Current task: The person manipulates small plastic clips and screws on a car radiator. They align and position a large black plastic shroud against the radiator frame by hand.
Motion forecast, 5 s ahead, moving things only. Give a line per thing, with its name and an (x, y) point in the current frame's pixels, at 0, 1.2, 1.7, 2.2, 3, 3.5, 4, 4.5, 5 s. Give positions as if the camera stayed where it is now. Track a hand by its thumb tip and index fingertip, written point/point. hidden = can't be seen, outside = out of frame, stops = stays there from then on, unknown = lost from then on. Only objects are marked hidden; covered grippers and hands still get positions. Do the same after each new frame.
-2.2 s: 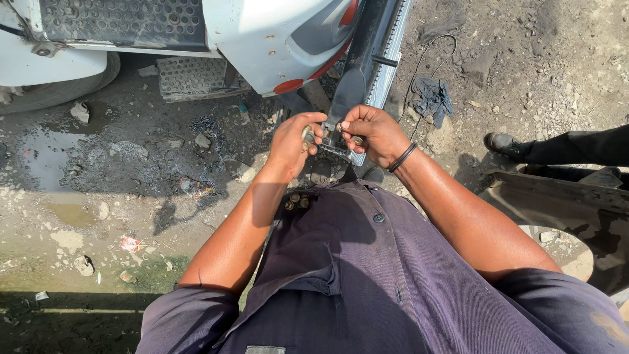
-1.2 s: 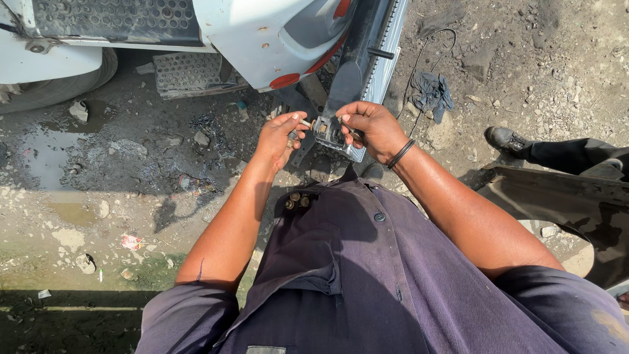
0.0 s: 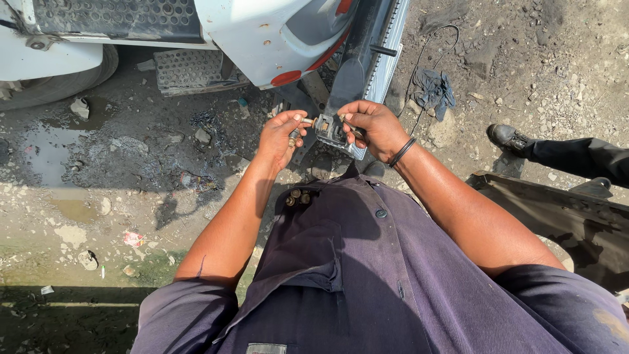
car radiator with black plastic tank: (370, 63) (368, 63) (368, 63) (368, 62) (368, 63) (368, 65) (366, 69) (350, 72) (322, 89)
small metal bolt with washer: hidden hidden hidden hidden hidden hidden hidden (394, 121) (458, 114)
left hand: (298, 117)/(305, 116) (313, 112)/(313, 123) (315, 112)/(315, 122) (311, 116)/(315, 120) (312, 120)/(312, 125) (309, 127)/(314, 129) (307, 127)/(309, 132) (270, 138)/(272, 146) (227, 152)/(227, 161)
right hand: (348, 115)/(341, 116) (347, 115)/(340, 116) (346, 114)/(339, 115) (346, 115)/(340, 115) (344, 122)/(337, 122) (344, 126)/(337, 126) (355, 125)/(345, 124) (399, 118)/(390, 118) (464, 109)/(453, 108)

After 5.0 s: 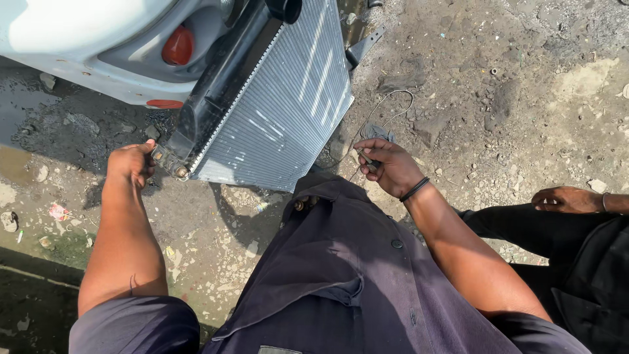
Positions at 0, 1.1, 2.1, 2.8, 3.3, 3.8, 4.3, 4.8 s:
car radiator with black plastic tank: (270, 98) (297, 134) stops
small metal bolt with washer: (361, 153) (373, 85) hidden hidden (360, 23) outside outside (320, 33)
dark metal socket tool: hidden (208, 146) hidden hidden (390, 52) hidden hidden hidden
left hand: (151, 139)/(151, 148) (199, 132)/(198, 131) (428, 74)/(412, 65) (402, 100)/(389, 99) (375, 48)/(365, 42) outside (355, 22)/(352, 22) (324, 34)/(322, 38)
right hand: (367, 150)/(357, 146) (378, 79)/(369, 79) (405, 64)/(392, 69) (373, 94)/(366, 100) (363, 18)/(351, 31) outside outside (324, 26)/(321, 24)

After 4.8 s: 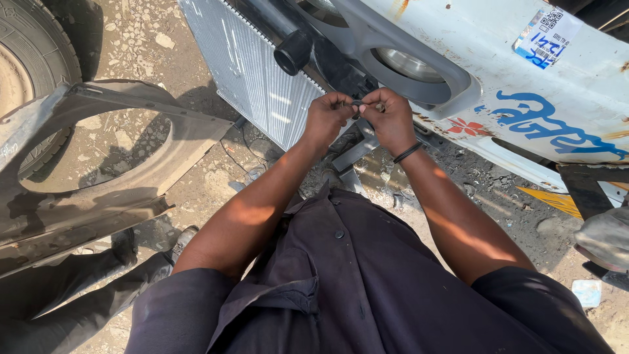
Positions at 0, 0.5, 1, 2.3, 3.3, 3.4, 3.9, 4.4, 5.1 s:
car radiator with black plastic tank: (280, 64) (250, 52) (247, 51) (224, 58) (206, 131) (202, 133) (198, 124) (200, 118) (204, 105)
small metal bolt with washer: (357, 103) hidden hidden hidden (256, 182) (254, 185) hidden hidden hidden
left hand: (356, 108)/(354, 106) (334, 105)/(332, 75) (325, 114)/(333, 74) (297, 144)/(302, 110) (257, 184)/(252, 176) (259, 193)/(250, 179) (264, 180)/(255, 177) (269, 167)/(259, 161) (259, 150)/(259, 175)
right hand: (361, 107)/(363, 104) (343, 86)/(349, 86) (340, 89)/(345, 86) (312, 126)/(321, 95) (267, 182)/(287, 147) (266, 182)/(286, 148) (271, 166)/(284, 137) (270, 158)/(279, 127) (272, 154)/(279, 124)

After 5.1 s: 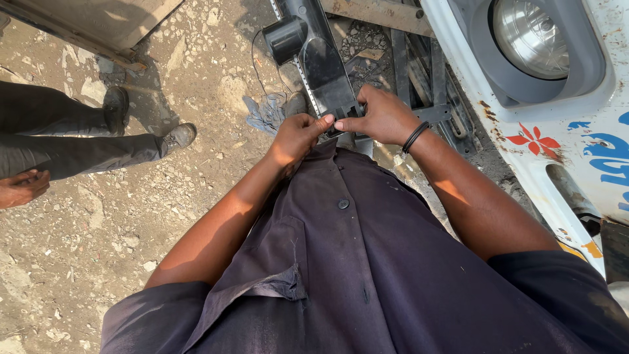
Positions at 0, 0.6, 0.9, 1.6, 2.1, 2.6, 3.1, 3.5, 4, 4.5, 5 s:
car radiator with black plastic tank: (310, 45) (319, 50) (323, 48) (317, 46) (313, 58) (313, 66) (333, 69) (335, 65) (322, 57) (312, 32) (301, 25)
left hand: (329, 117)/(315, 138) (337, 122)/(322, 139) (339, 122)/(324, 138) (328, 113)/(322, 136) (338, 127)/(318, 146) (338, 134)/(317, 152) (353, 138)/(336, 163) (353, 160)/(354, 142) (333, 140)/(336, 136) (328, 128)/(342, 121) (330, 125)/(318, 122)
right hand: (338, 128)/(362, 106) (339, 130)/(372, 120) (340, 132)/(370, 117) (340, 130)/(365, 111) (328, 145)/(366, 126) (328, 153)/(367, 133) (358, 162)/(385, 141) (370, 145)/(393, 138) (356, 137)/(379, 130) (349, 119)/(370, 112) (340, 109)/(363, 101)

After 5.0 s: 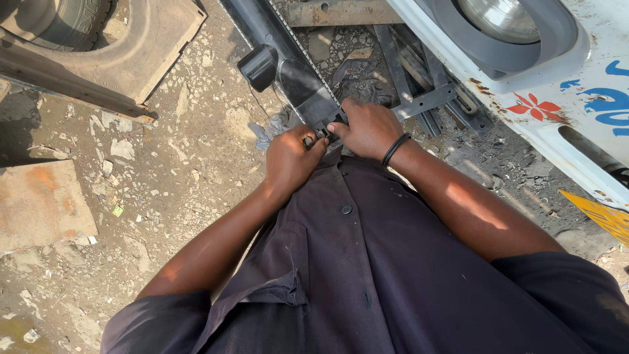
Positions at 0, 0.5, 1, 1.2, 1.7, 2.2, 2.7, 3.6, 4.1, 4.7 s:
car radiator with black plastic tank: (281, 57) (280, 52) (278, 43) (279, 42) (284, 41) (295, 34) (306, 39) (284, 47) (268, 47) (267, 52)
left hand: (324, 142)/(311, 142) (325, 121)/(316, 129) (321, 114)/(314, 124) (318, 117)/(312, 124) (320, 120)/(312, 123) (323, 122)/(316, 127) (337, 118)/(332, 124) (316, 141)/(315, 136) (311, 133)/(311, 124) (310, 134)/(306, 126)
right hand: (330, 126)/(350, 115) (329, 113)/(349, 103) (325, 106)/(344, 96) (326, 107)/(345, 96) (331, 114)/(351, 107) (339, 110)/(355, 103) (343, 108)/(363, 104) (331, 120)/(337, 91) (322, 128)/(319, 109) (318, 117)/(316, 115)

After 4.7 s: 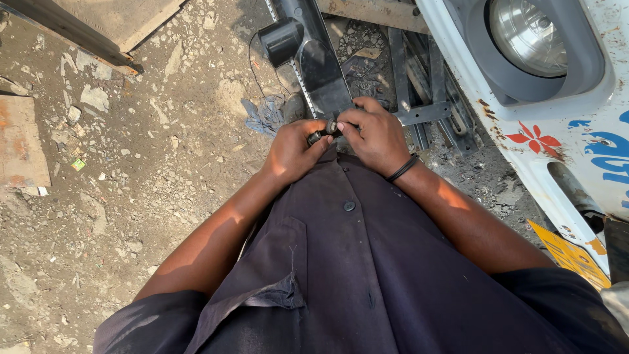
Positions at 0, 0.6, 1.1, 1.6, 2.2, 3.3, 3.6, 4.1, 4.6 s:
car radiator with black plastic tank: (309, 49) (297, 51) (294, 50) (298, 52) (308, 52) (311, 54) (310, 56) (314, 67) (332, 84)
dark metal socket tool: (314, 138) (305, 135) (306, 138) (307, 136) (314, 136) (320, 129) (314, 129) (308, 138) (314, 171)
left hand: (330, 139)/(328, 130) (322, 136)/(320, 135) (323, 136)/(318, 136) (324, 137)/(320, 134) (330, 136)/(325, 136) (337, 133)/(327, 131) (335, 134)/(324, 139) (329, 137)/(321, 145) (322, 154)/(330, 152)
right hand: (342, 125)/(341, 122) (332, 124)/(335, 122) (333, 126)/(335, 122) (332, 131)/(334, 119) (338, 133)/(343, 122) (342, 133)/(346, 124) (347, 135)/(348, 116) (349, 142)/(355, 114) (359, 155)/(368, 129)

